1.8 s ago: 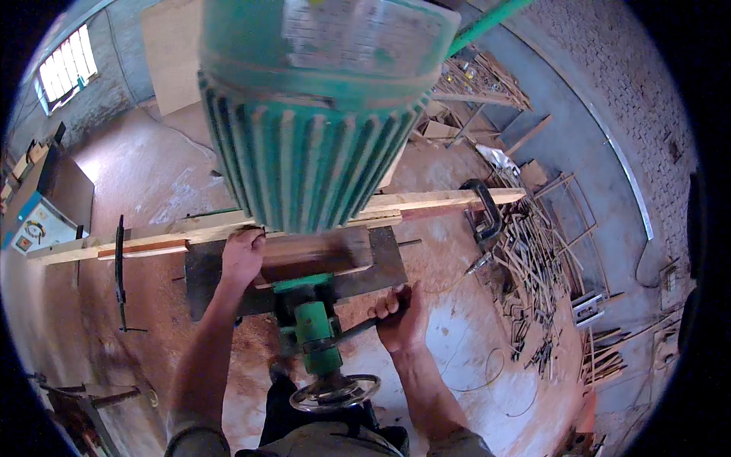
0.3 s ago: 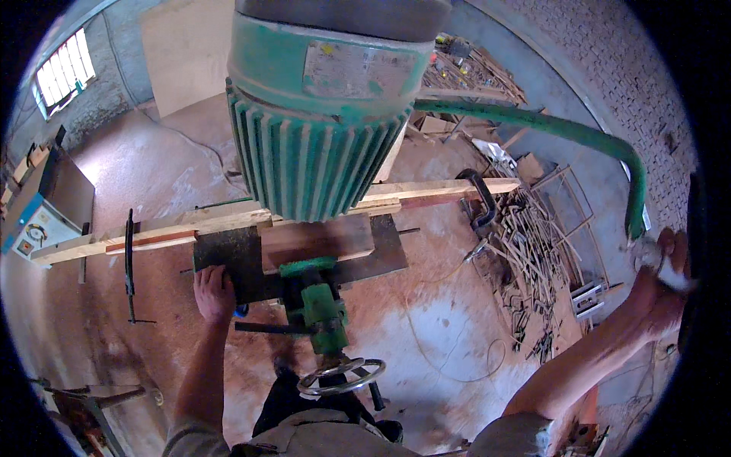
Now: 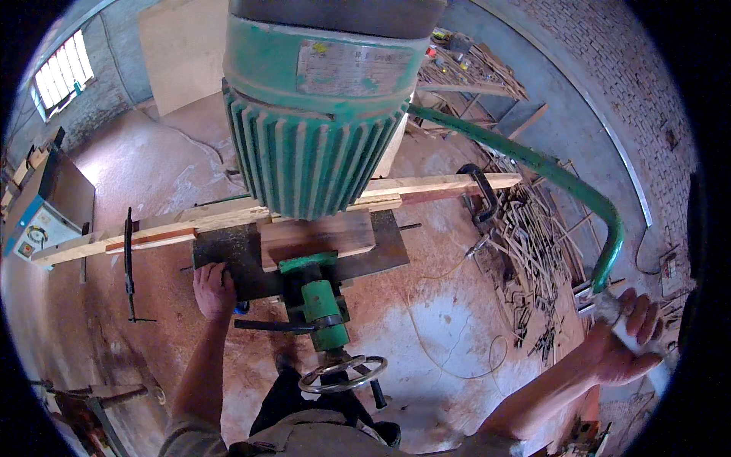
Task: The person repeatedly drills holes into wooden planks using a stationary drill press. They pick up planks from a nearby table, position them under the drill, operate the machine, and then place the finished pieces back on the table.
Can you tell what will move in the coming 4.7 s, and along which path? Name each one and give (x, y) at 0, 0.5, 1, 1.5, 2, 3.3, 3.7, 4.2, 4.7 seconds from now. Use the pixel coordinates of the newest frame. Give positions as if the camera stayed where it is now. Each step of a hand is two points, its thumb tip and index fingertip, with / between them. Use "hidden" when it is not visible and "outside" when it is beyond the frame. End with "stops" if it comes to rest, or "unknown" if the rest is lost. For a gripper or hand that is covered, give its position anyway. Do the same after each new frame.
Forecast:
pair of pale drilled wooden slats: (335, 209) (335, 209) (335, 209) (334, 207) (336, 204) outside hidden hidden hidden
green drill feed lever with white grip: (588, 197) (513, 267) (612, 120) outside stops
black vise clamp handle: (270, 326) (270, 326) (268, 322) (362, 283) (372, 304) stops
left hand: (225, 273)/(222, 265) (225, 274)/(223, 266) (219, 305)/(223, 294) (404, 311)/(386, 274) (311, 362)/(288, 331) outside unknown
right hand: (659, 353)/(645, 344) (538, 409)/(543, 381) (688, 269)/(685, 235) (396, 202)/(385, 205) (406, 184)/(395, 186) (171, 452)/(171, 444) (161, 435)/(165, 432) (139, 448)/(142, 446) outside

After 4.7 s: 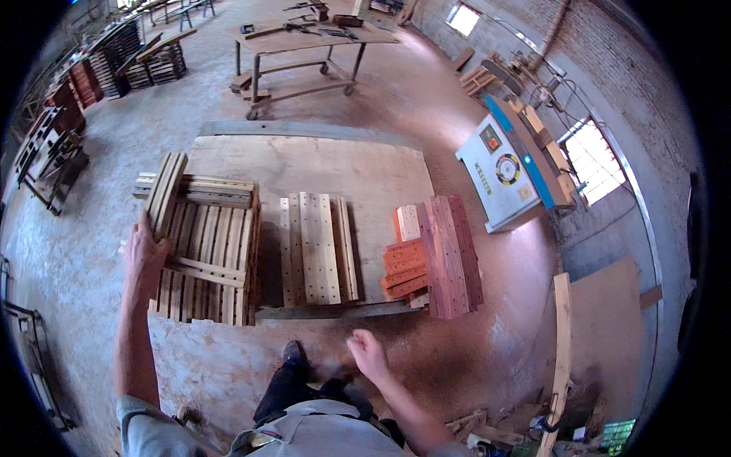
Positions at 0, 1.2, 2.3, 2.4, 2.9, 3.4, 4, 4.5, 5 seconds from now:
pair of pale drilled wooden slats: (168, 197) (166, 220) hidden hidden hidden hidden hidden hidden hidden
pair of pale drilled wooden slats: (345, 248) (359, 297) outside outside (514, 446) (524, 421) (511, 437) (511, 456) (510, 455)
left hand: (160, 241)/(142, 209) (341, 282)/(352, 278) outside outside (554, 439)/(552, 439) (560, 426)/(559, 424) (546, 431)/(544, 431) (536, 449)/(532, 448) (536, 447)/(532, 446)
right hand: (350, 342)/(354, 335) (398, 366)/(366, 368) outside outside outside outside outside outside outside

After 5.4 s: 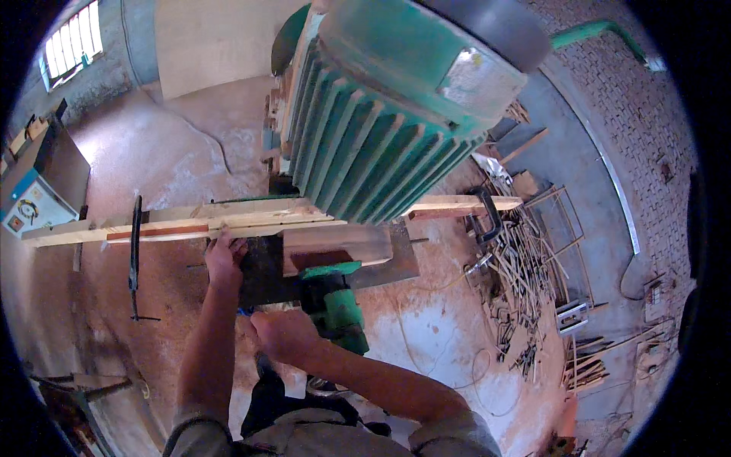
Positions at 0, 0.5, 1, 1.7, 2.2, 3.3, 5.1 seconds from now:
pair of pale drilled wooden slats: (280, 225) (286, 224) (282, 225) (280, 224) (281, 223) (271, 225) (355, 217)
green drill feed lever with white grip: (594, 29) (594, 29) (632, 142) (587, 258) (522, 287) (565, 49) (565, 49)
black vise clamp handle: (280, 321) (295, 332) (295, 332) (295, 332) (295, 332) (379, 313) (291, 311)
left hand: (226, 226)/(228, 225) (231, 227)/(232, 228) (226, 227)/(230, 228) (225, 226)/(228, 228) (224, 226)/(225, 227) (206, 231)/(207, 230) (239, 271)/(240, 266)

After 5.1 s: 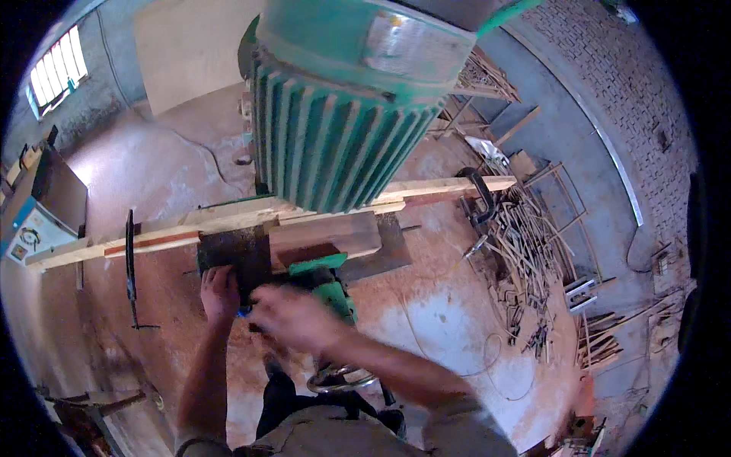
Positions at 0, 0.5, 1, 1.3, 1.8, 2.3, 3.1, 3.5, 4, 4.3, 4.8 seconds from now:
pair of pale drilled wooden slats: (339, 210) (339, 210) (339, 210) (339, 210) (339, 210) (339, 210) (339, 210) (335, 212) (368, 200) (435, 198) outside
green drill feed lever with white grip: (514, 11) (567, 58) (601, 100) (594, 152) (559, 231) (494, 275) (460, 44) stops
black vise clamp handle: (278, 308) (281, 329) (281, 329) (281, 329) (281, 329) (281, 329) (271, 327) (359, 284) (381, 304) (381, 304) hidden
left hand: (229, 274)/(229, 269) (233, 276)/(232, 270) (234, 273)/(233, 270) (234, 275)/(233, 270) (235, 275)/(235, 270) (233, 276)/(233, 268) (205, 319)/(222, 303) (407, 322)/(407, 285) (303, 361)/(285, 332) (282, 396)/(255, 372) outside

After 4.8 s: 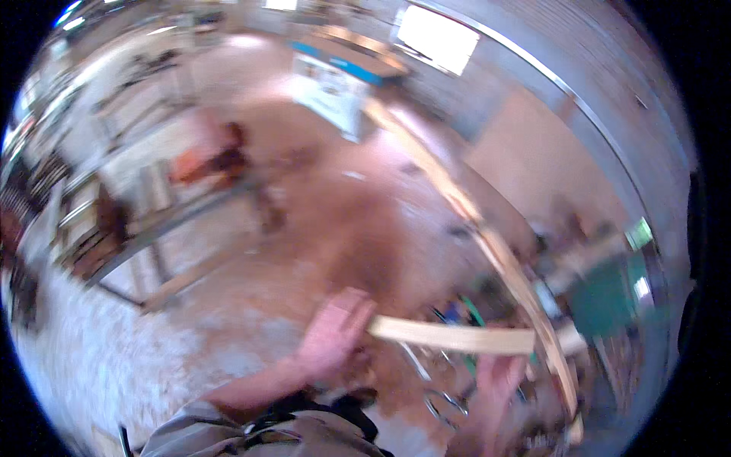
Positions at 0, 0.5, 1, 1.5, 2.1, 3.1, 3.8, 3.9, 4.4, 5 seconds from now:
pair of pale drilled wooden slats: (448, 336) (210, 264) (67, 203) (62, 206) (60, 204) (58, 191) hidden hidden hidden hidden
pair of pale slats with reddish streak: hidden (159, 187) (159, 187) (159, 187) (158, 186) (151, 207) (351, 277) (387, 289) (469, 301) (503, 355)
left hand: (367, 347)/(370, 304) (195, 317)/(187, 308) (70, 233)/(63, 234) (62, 228)/(51, 218) (57, 222)/(46, 211) (130, 178)/(144, 177) (329, 214)/(338, 219) (363, 226)/(370, 231) (467, 240)/(470, 245) (492, 372)/(497, 358)
right hand: (523, 355)/(522, 328) (314, 257)/(311, 258) (238, 239)/(239, 242) (179, 233)/(182, 234) (147, 221)/(162, 216) (181, 239)/(167, 253) (388, 362)/(394, 350) (421, 367)/(430, 356) (478, 375)/(483, 364) (515, 356)/(507, 348)

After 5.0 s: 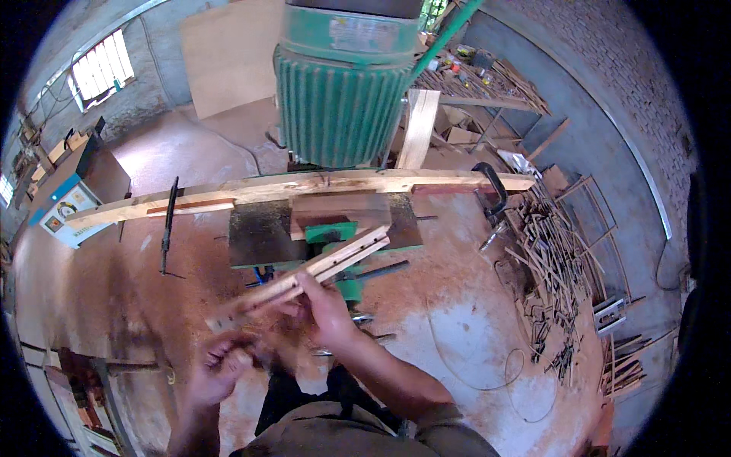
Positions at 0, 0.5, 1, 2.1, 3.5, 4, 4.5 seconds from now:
pair of pale slats with reddish streak: (302, 278) (255, 260) (228, 217) (290, 201) (298, 200) stops
green drill feed lever with white grip: (459, 21) (459, 21) (459, 21) (459, 21) (459, 21) (514, 53) (571, 102)
left hand: (245, 367)/(252, 333) (181, 266)/(192, 262) (174, 215)/(182, 211) (247, 200)/(250, 201) stops
right hand: (302, 276)/(287, 277) (305, 295)/(302, 284) (386, 233)/(390, 199) (416, 248)/(421, 230) (508, 105)/(500, 106) unknown

